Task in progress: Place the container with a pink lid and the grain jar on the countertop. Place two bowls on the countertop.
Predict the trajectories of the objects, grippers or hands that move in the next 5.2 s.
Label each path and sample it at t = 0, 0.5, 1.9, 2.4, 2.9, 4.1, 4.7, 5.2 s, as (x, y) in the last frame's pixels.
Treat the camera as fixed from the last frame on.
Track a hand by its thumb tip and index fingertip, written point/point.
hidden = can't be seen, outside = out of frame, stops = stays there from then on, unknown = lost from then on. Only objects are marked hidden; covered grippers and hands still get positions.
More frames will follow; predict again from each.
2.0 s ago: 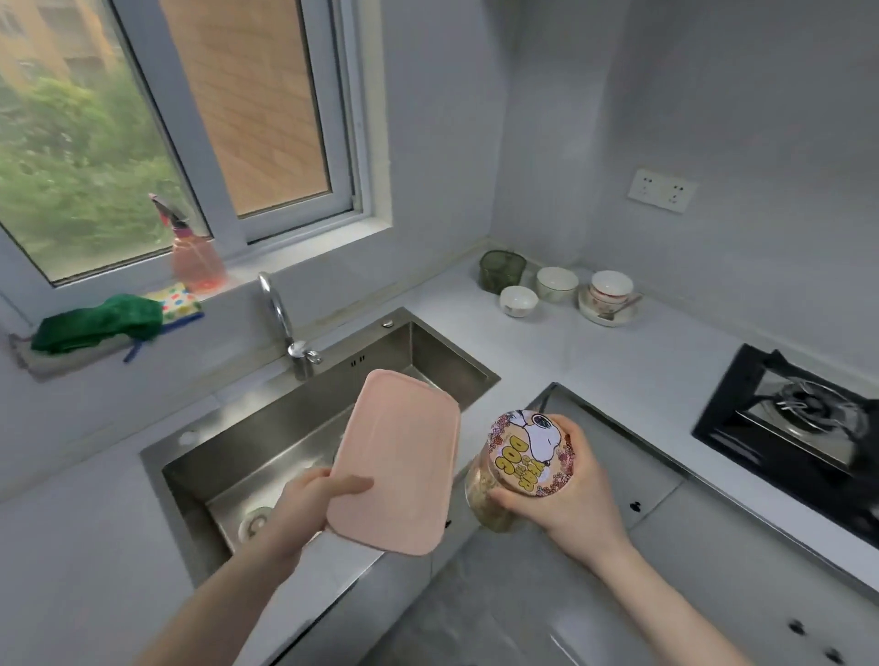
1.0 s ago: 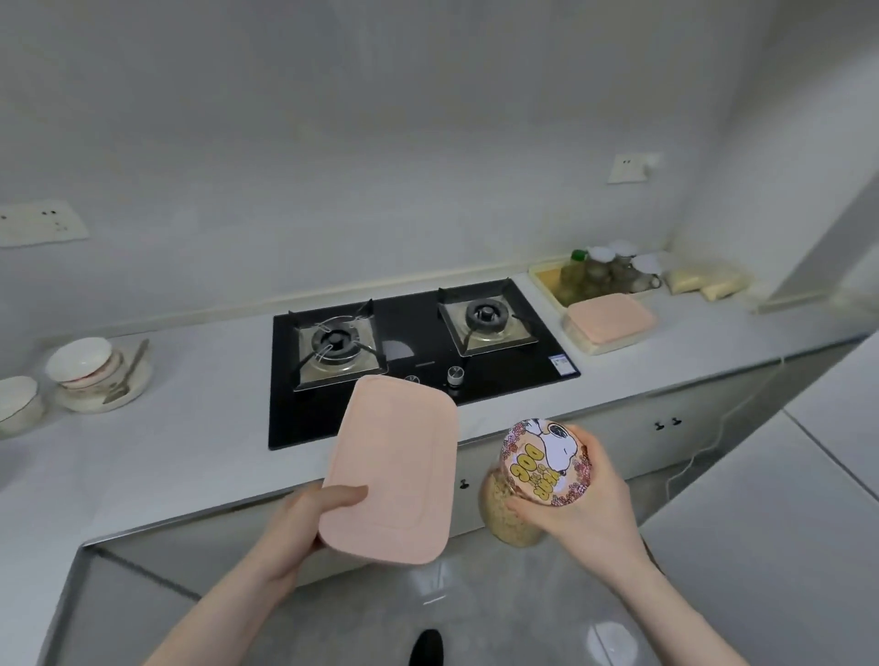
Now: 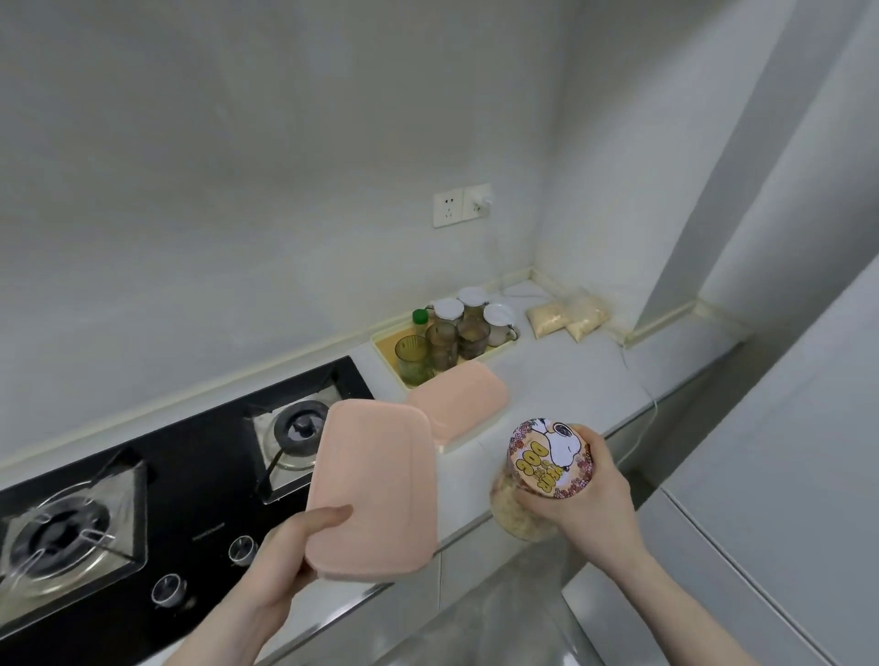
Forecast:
container with pink lid: (374, 488) (394, 409) (482, 366) (467, 368) (461, 376) (467, 377) (475, 372) (475, 372)
grain jar with Snoopy lid: (541, 474) (554, 374) (555, 324) (556, 326) (541, 331) (557, 318) (559, 324) hidden
left hand: (351, 515)/(355, 517) (380, 429)/(382, 431) (466, 370)/(457, 381) (447, 359)/(438, 374) (431, 368)/(433, 375) (428, 368)/(412, 395) (425, 395)/(403, 408) outside/(254, 658)
right hand: (512, 504)/(558, 433) (528, 385)/(569, 351) (536, 336)/(562, 318) (537, 337)/(560, 321) (524, 341)/(545, 330) (538, 331)/(565, 314) (509, 434)/(511, 428) (351, 565)/(336, 552)

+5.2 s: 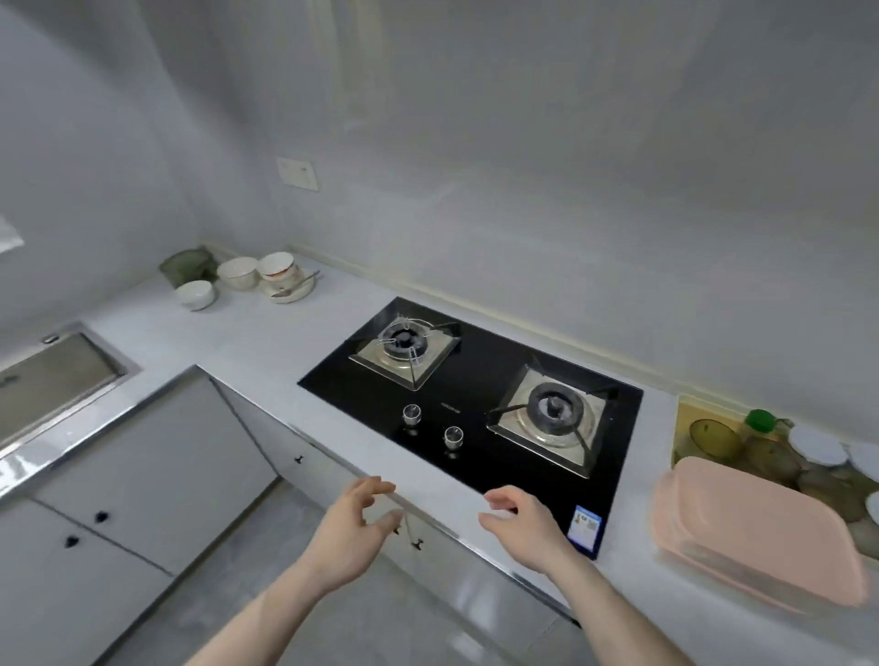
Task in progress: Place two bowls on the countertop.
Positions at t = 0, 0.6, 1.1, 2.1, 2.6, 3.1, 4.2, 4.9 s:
small white bowl: (195, 294) (195, 294) (195, 294) (195, 294) (195, 294) (195, 294) (154, 318) (150, 313)
dark-rimmed white bowl: (238, 272) (238, 272) (238, 272) (238, 272) (238, 272) (238, 272) (224, 286) (232, 313)
left hand: (396, 511)/(397, 489) (228, 485)/(228, 464) (158, 418)/(158, 402) (97, 318)/(103, 311) (132, 300)/(136, 298) (161, 308)/(171, 300) (141, 323)/(132, 322) (137, 325)/(124, 320)
right hand: (482, 518)/(483, 500) (307, 452)/(311, 432) (229, 387)/(232, 373) (173, 310)/(180, 301) (201, 283)/(210, 279) (195, 274)/(217, 264) (214, 289)/(213, 290) (231, 317)/(230, 315)

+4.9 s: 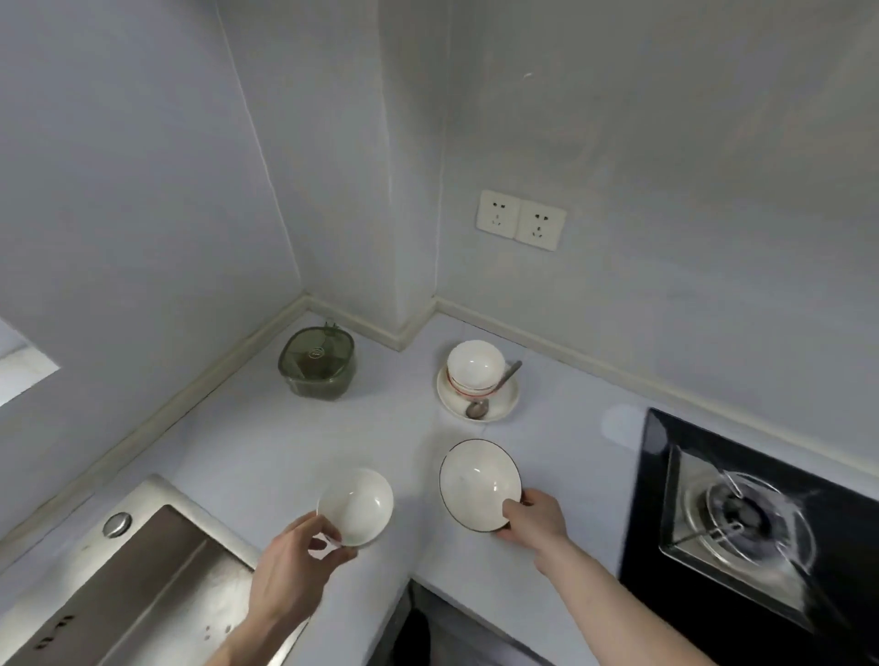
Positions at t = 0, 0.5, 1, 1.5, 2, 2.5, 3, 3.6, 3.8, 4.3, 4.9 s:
small white bowl: (354, 505) outside outside outside hidden hidden outside hidden hidden outside outside
dark-rimmed white bowl: (479, 485) outside outside outside outside outside outside outside stops
left hand: (359, 554)/(338, 550) outside outside outside outside outside outside outside unknown
right hand: (510, 515)/(500, 506) outside outside unknown

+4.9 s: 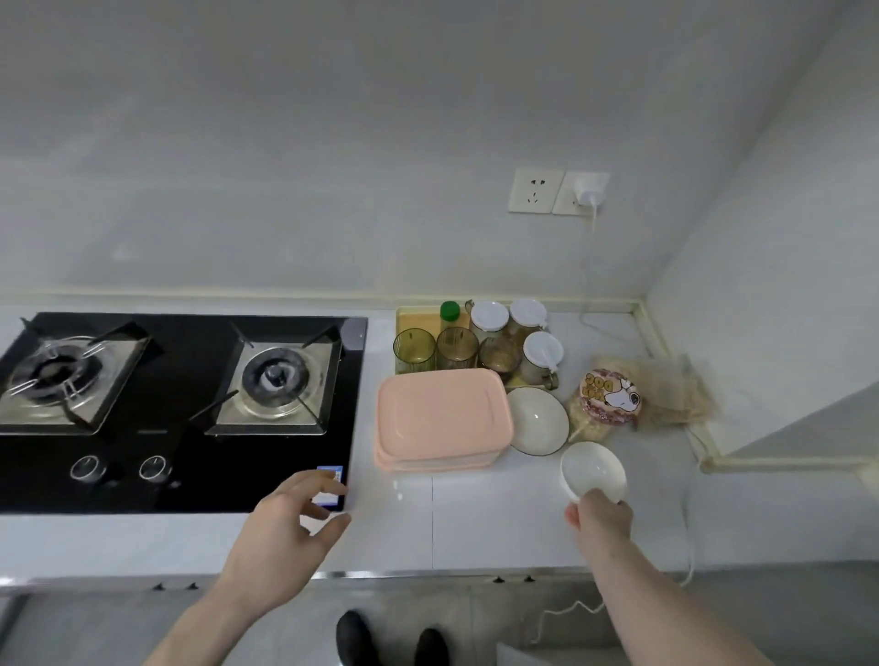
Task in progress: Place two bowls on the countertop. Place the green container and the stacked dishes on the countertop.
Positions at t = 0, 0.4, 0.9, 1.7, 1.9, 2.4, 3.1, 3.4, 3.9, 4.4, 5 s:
left hand: (346, 522)/(348, 501) (226, 616)/(218, 594) outside outside outside outside outside outside outside outside outside
right hand: (596, 497)/(607, 500) (358, 571)/(367, 557) outside outside outside outside outside outside outside outside outside

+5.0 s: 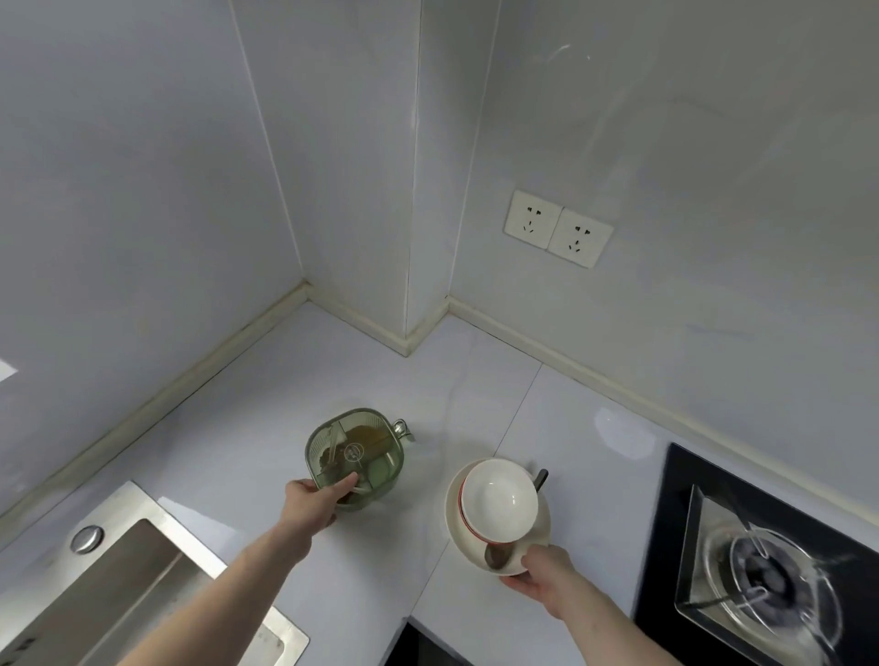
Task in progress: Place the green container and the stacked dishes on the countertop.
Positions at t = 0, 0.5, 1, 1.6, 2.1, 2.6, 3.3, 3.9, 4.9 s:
translucent green container: (354, 456) (371, 454) (424, 517) (613, 623) outside outside outside outside outside
stacked plate, bowls and spoon: (497, 511) (523, 535) (607, 584) outside outside outside outside outside outside
left hand: (361, 478)/(341, 496) (368, 478)/(360, 483) (420, 547)/(412, 546) outside outside outside outside outside outside
right hand: (517, 566)/(513, 548) (544, 589)/(538, 573) (641, 658)/(630, 622) outside outside outside outside outside outside

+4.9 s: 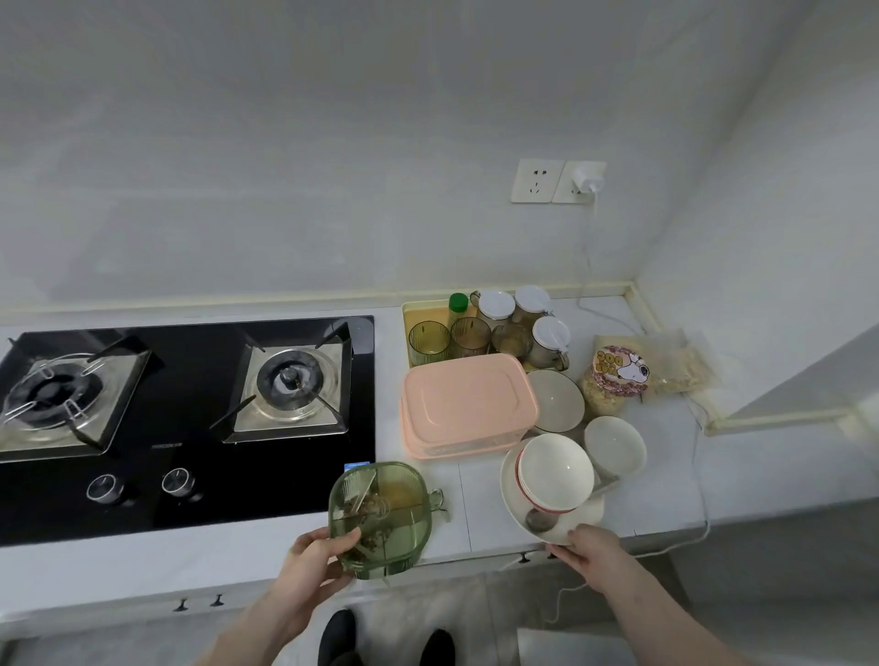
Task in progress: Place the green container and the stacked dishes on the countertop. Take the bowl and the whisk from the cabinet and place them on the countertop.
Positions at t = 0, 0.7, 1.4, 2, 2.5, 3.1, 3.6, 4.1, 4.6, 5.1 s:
translucent green container: (380, 518) (444, 514) (446, 508) (451, 506) (464, 524) (464, 524) hidden hidden hidden hidden
left hand: (363, 540)/(347, 535) (425, 533)/(404, 526) (425, 528)/(384, 491) (437, 535)/(451, 500) (423, 513)/(444, 491) (526, 612)/(551, 575) unknown
right hand: (558, 541)/(565, 527) (565, 537)/(566, 531) (561, 542)/(562, 539) (548, 543)/(570, 542) (548, 577)/(577, 566) outside unknown

